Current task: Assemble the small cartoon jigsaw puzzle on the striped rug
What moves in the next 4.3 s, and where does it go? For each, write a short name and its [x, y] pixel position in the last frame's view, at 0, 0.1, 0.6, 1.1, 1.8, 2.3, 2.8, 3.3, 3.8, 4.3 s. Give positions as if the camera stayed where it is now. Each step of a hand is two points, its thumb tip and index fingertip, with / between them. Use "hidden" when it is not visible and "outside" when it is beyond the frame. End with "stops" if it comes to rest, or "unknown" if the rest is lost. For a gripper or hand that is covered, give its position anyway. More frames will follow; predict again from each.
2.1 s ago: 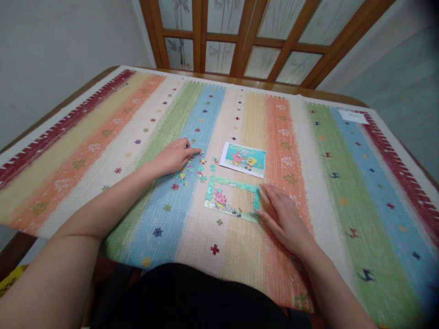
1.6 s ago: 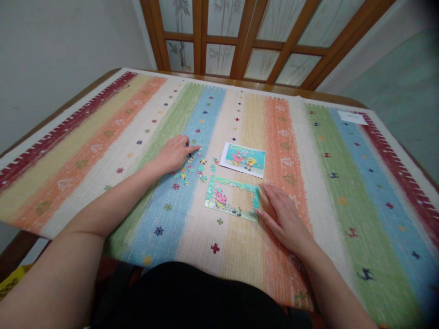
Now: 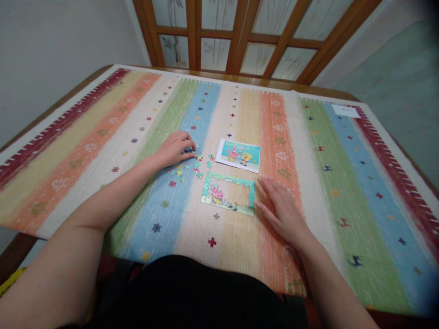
small pink patterned jigsaw piece: [194, 151] [195, 151] [220, 178] [231, 194] [231, 193] [225, 195] [225, 195] [227, 198] [226, 198] hidden
left hand: [195, 155]/[194, 151] [196, 153]/[194, 152] [218, 174]/[218, 177] [224, 197]/[227, 195] [215, 193]/[221, 192] [211, 203]/[221, 202] [211, 204]/[220, 204] [210, 204]/[220, 206] [214, 205]/[223, 206] [216, 206]/[222, 205]
right hand: [257, 202]/[259, 178] [256, 202]/[259, 178] [246, 190]/[238, 189] [229, 195]/[230, 197] [230, 191]/[232, 197] [228, 192]/[228, 197] [228, 192]/[229, 195] [233, 200]/[228, 203] [233, 204]/[228, 205] [231, 204]/[226, 203]

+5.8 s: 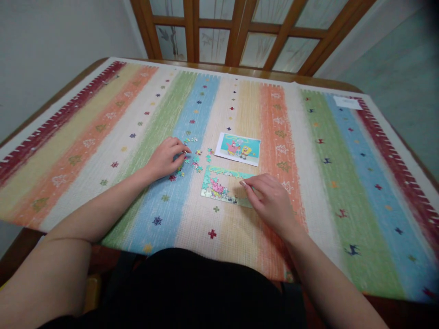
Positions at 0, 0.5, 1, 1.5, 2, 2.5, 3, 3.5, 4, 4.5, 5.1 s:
teal and pink jigsaw piece: [210, 151] [210, 151] [210, 151] [210, 151] [211, 150] [211, 150] [211, 148] [212, 147] [229, 184] [231, 180] [228, 180]
left hand: [184, 154]/[190, 154] [178, 147]/[184, 146] [177, 145]/[181, 143] [197, 150]/[200, 146] [212, 154]/[206, 148] [211, 151]/[205, 149] [207, 150]/[203, 156] [208, 144]/[205, 148] [224, 189]/[232, 188] [228, 180]/[231, 180] [226, 181]/[227, 180]
right hand: [245, 185]/[240, 187] [246, 184]/[243, 186] [246, 184]/[243, 186] [245, 184]/[242, 186] [247, 183]/[243, 186] [247, 183]/[242, 187] [247, 183]/[242, 187] [247, 184]/[242, 186] [234, 184]/[229, 183] [231, 198]/[227, 198] [228, 201]/[226, 203]

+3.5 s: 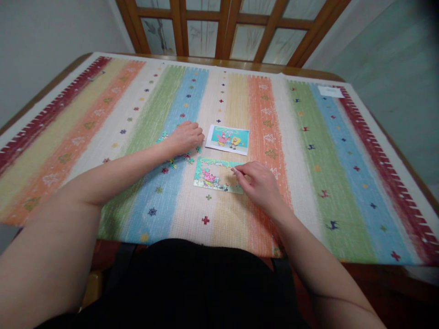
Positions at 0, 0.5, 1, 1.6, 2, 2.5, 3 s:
teal and pink jigsaw piece: [202, 139] [220, 173] [221, 169] [219, 170] [218, 168] [217, 172] hidden
left hand: [198, 137]/[196, 141] [215, 177]/[223, 177] [219, 170]/[222, 169] [217, 171]/[219, 170] [216, 170]/[218, 167] [210, 158]/[215, 156] [209, 182]/[215, 177]
right hand: [236, 171]/[232, 174] [225, 173]/[220, 172] [222, 186]/[219, 186] [220, 189]/[218, 191] [220, 189]/[218, 190] [223, 183]/[222, 186] [222, 184]/[220, 184]

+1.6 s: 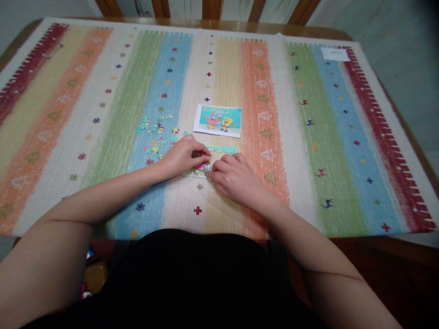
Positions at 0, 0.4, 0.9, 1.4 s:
left hand: [207, 158]/[209, 157] [206, 157]/[208, 153] [198, 144]/[204, 141] [199, 171]/[205, 164]

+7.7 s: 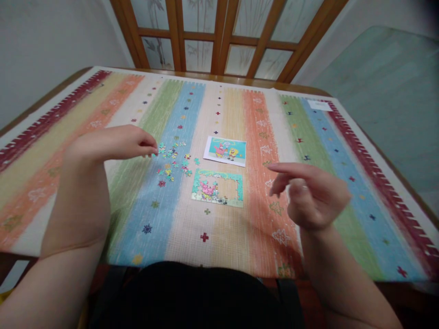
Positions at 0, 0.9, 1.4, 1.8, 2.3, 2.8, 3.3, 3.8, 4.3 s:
small teal jigsaw piece: [163, 146] [164, 145] [165, 147] [166, 147] [169, 149] [201, 172] [215, 181] stops
left hand: [159, 152]/[153, 157] [165, 157]/[168, 149] [167, 156]/[167, 152] [164, 156]/[166, 153] [167, 156]/[166, 156] [201, 174]/[201, 173] [213, 191]/[213, 181] [216, 184]/[208, 189] [215, 181]/[205, 186]
right hand: [288, 178]/[265, 167] [244, 177]/[235, 178] [242, 179]/[234, 179] [241, 179]/[233, 181] [240, 179]/[233, 182] [230, 183]/[224, 185] [220, 184]/[221, 190] [223, 182]/[228, 190] [224, 179]/[224, 186]

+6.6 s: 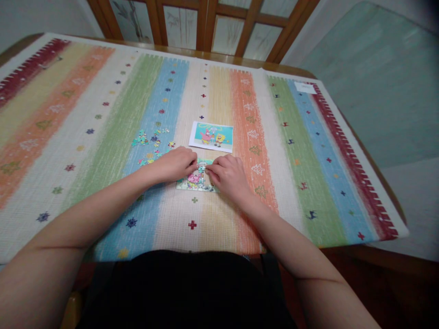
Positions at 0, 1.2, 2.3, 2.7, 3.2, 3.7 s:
small teal jigsaw piece: [201, 168] [201, 167] [202, 167] [203, 162] [155, 138] [158, 143]
left hand: [197, 166]/[192, 168] [196, 168]/[199, 162] [198, 166]/[199, 165] [201, 160]/[199, 161] [152, 140]/[150, 142] [155, 144]/[154, 144]
right hand: [206, 170]/[207, 171] [206, 170]/[205, 168] [204, 170]/[203, 170] [207, 165]/[204, 167] [210, 164]/[207, 166] [216, 161]/[212, 163]

